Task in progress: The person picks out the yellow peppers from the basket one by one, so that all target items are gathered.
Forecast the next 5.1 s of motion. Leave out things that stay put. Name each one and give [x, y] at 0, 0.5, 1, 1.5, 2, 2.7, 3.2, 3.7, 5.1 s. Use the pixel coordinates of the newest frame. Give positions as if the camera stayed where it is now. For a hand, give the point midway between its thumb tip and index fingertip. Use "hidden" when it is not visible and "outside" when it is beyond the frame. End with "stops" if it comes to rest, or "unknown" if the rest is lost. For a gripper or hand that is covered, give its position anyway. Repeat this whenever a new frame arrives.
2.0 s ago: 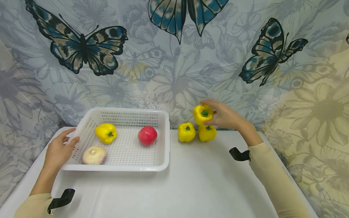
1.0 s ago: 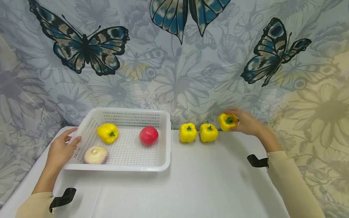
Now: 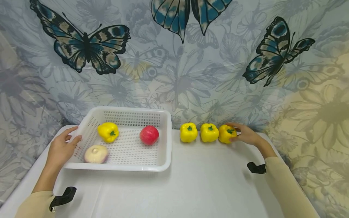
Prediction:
right hand: [232, 132] [233, 132] [233, 128] [228, 117] [223, 110] [206, 110] [191, 108] [174, 110] [133, 116]

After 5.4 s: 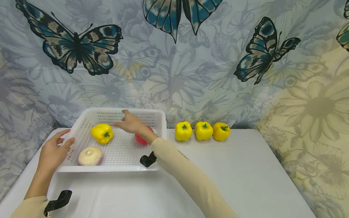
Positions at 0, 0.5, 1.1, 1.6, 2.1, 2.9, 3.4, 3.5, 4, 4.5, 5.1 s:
yellow bell pepper: [103, 133] [103, 133] [102, 134] [102, 131] [106, 128] [119, 124] [129, 122] [129, 121] [142, 120] [153, 120] [165, 121]
right hand: [122, 117] [113, 124] [109, 128] [109, 127] [109, 125] [122, 122] [131, 119] [132, 118] [143, 119] [155, 118] [167, 119]

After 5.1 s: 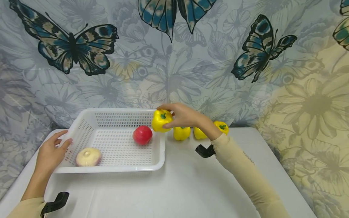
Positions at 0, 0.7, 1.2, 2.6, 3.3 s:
yellow bell pepper: [162, 121] [184, 117] [199, 118] [240, 127] [237, 129]
right hand: [165, 119] [186, 115] [202, 116] [243, 124] [242, 126]

